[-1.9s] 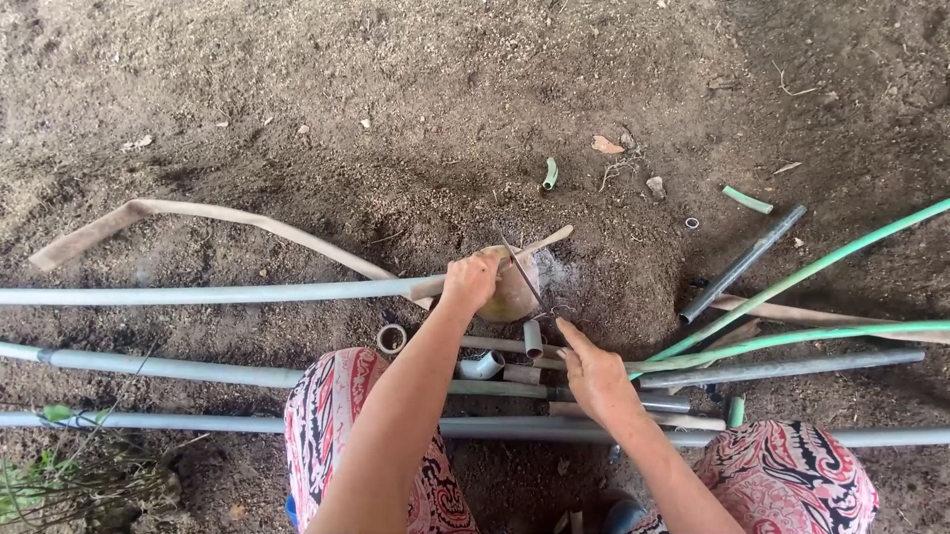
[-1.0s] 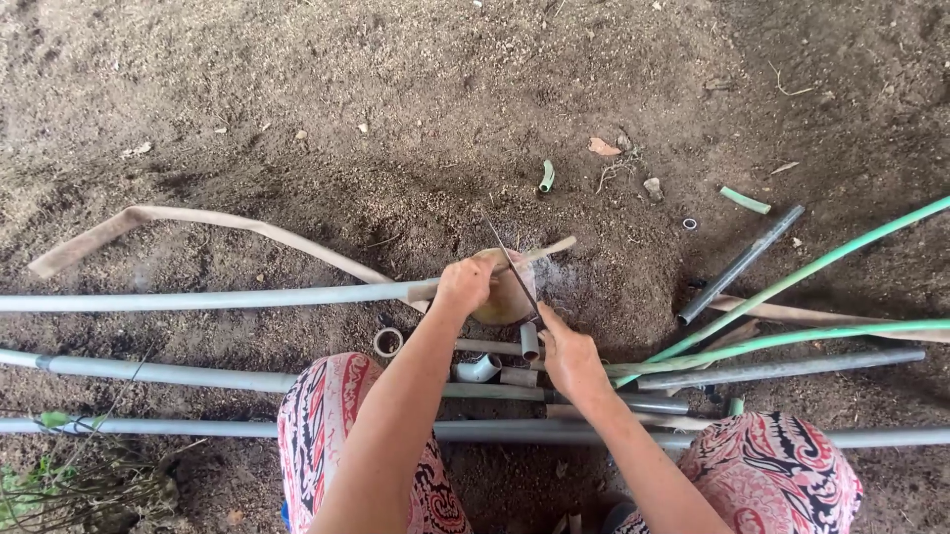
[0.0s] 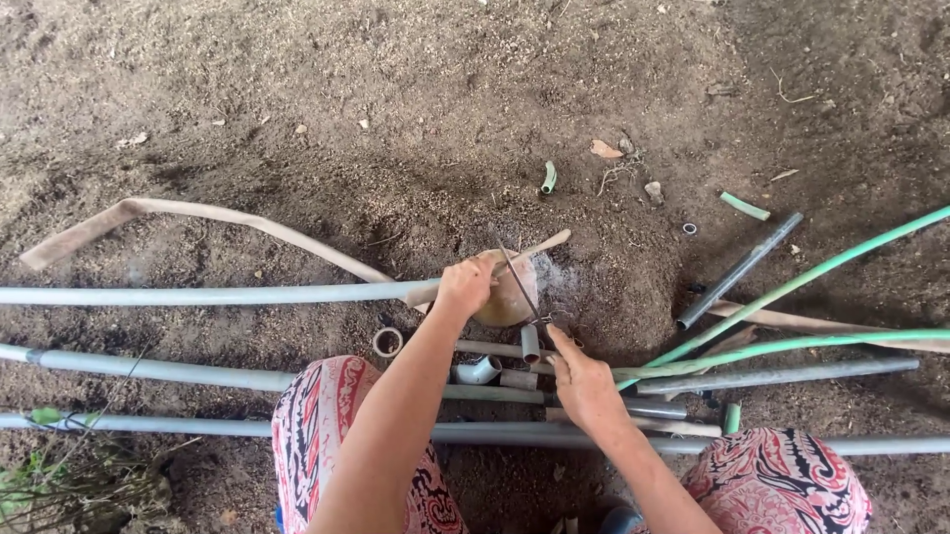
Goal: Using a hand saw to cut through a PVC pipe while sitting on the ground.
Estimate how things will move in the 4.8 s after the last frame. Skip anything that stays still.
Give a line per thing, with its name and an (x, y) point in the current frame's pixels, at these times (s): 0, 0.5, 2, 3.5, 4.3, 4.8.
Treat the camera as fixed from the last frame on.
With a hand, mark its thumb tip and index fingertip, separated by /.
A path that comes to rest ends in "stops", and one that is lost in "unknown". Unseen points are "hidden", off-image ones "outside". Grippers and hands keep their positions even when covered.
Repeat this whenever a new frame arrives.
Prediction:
hand saw: (530, 300) (524, 289) (524, 287) (550, 332) (538, 332) (523, 328)
right hand: (560, 360)/(551, 323) (551, 347)/(543, 311) (553, 347)/(547, 310) (579, 408)/(576, 366) (562, 410)/(563, 373) (541, 403)/(545, 376)

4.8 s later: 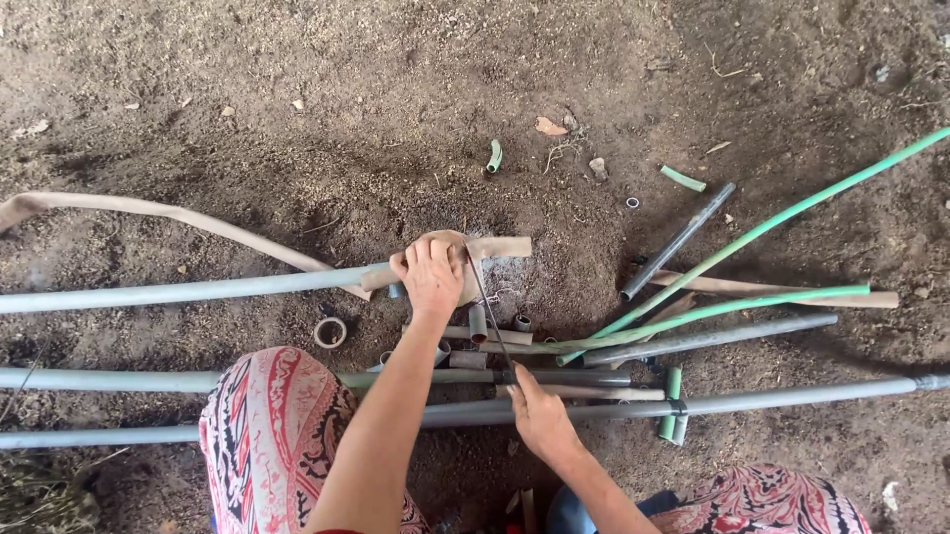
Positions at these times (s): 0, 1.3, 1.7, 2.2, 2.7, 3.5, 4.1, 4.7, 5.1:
hand saw: (491, 319) (485, 299) (488, 304) (469, 249) (475, 279) (471, 271) (480, 288) (468, 257) (474, 279)
right hand: (513, 393)/(516, 365) (508, 389)/(514, 347) (511, 396)/(515, 352) (490, 306)/(483, 273) (491, 356)/(489, 317) (489, 345)/(491, 307) (504, 363)/(502, 319) (485, 319)/(482, 286) (494, 356)/(494, 317)

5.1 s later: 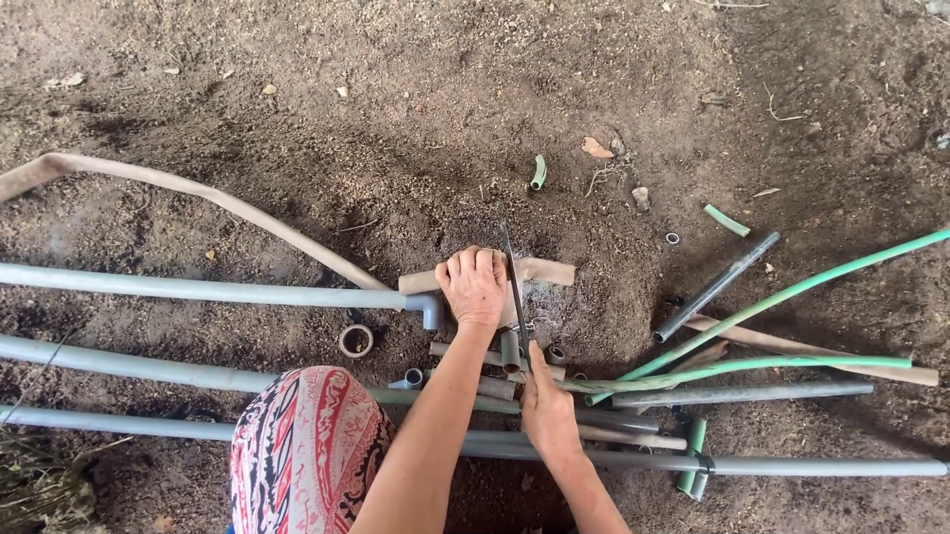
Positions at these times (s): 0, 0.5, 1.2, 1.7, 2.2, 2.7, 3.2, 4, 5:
right hand: (529, 383)/(535, 342) (534, 384)/(539, 341) (532, 370)/(542, 332) (535, 395)/(540, 352) (528, 360)/(535, 322) (527, 351)/(528, 315) (533, 391)/(536, 347) (526, 365)/(532, 328) (528, 369)/(534, 329)

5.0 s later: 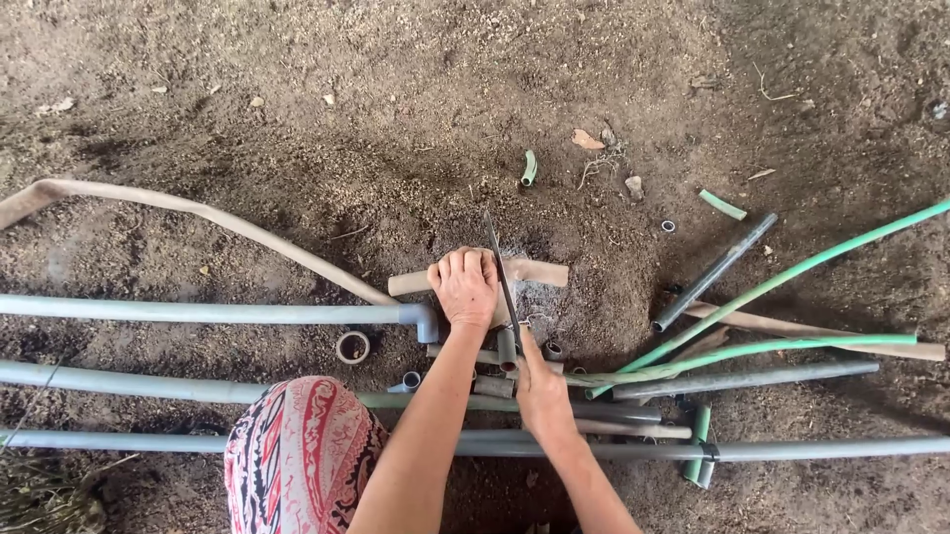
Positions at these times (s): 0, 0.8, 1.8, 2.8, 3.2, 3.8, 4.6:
right hand: (522, 367)/(526, 326) (527, 372)/(526, 333) (528, 387)/(530, 345) (524, 390)/(529, 348) (526, 397)/(531, 352) (525, 393)/(529, 351) (516, 365)/(516, 326)

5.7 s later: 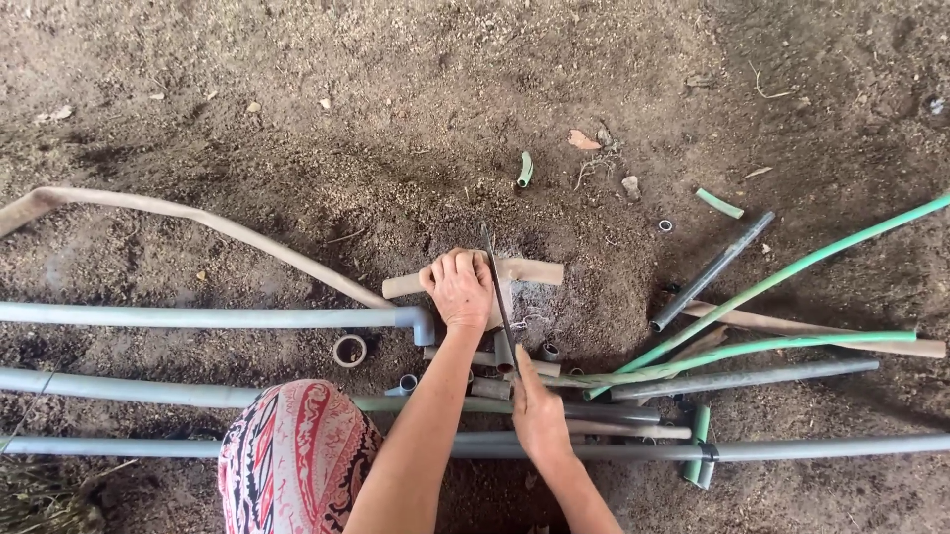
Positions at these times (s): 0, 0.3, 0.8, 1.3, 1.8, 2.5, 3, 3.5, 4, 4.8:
right hand: (518, 387)/(521, 345) (516, 383)/(522, 344) (518, 382)/(524, 342) (515, 387)/(521, 345) (516, 356)/(516, 320) (520, 385)/(519, 345) (518, 398)/(523, 352) (517, 401)/(521, 354) (514, 404)/(519, 359) (518, 371)/(521, 331)

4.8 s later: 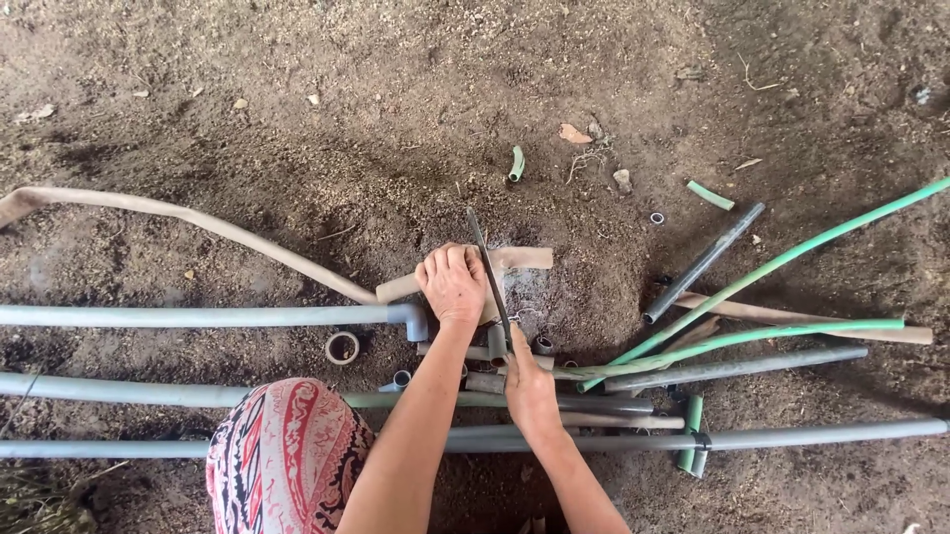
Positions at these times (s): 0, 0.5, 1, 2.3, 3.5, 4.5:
right hand: (513, 364)/(516, 324) (512, 377)/(518, 339) (512, 373)/(516, 334) (506, 376)/(512, 336) (504, 384)/(510, 344) (511, 384)/(514, 343)

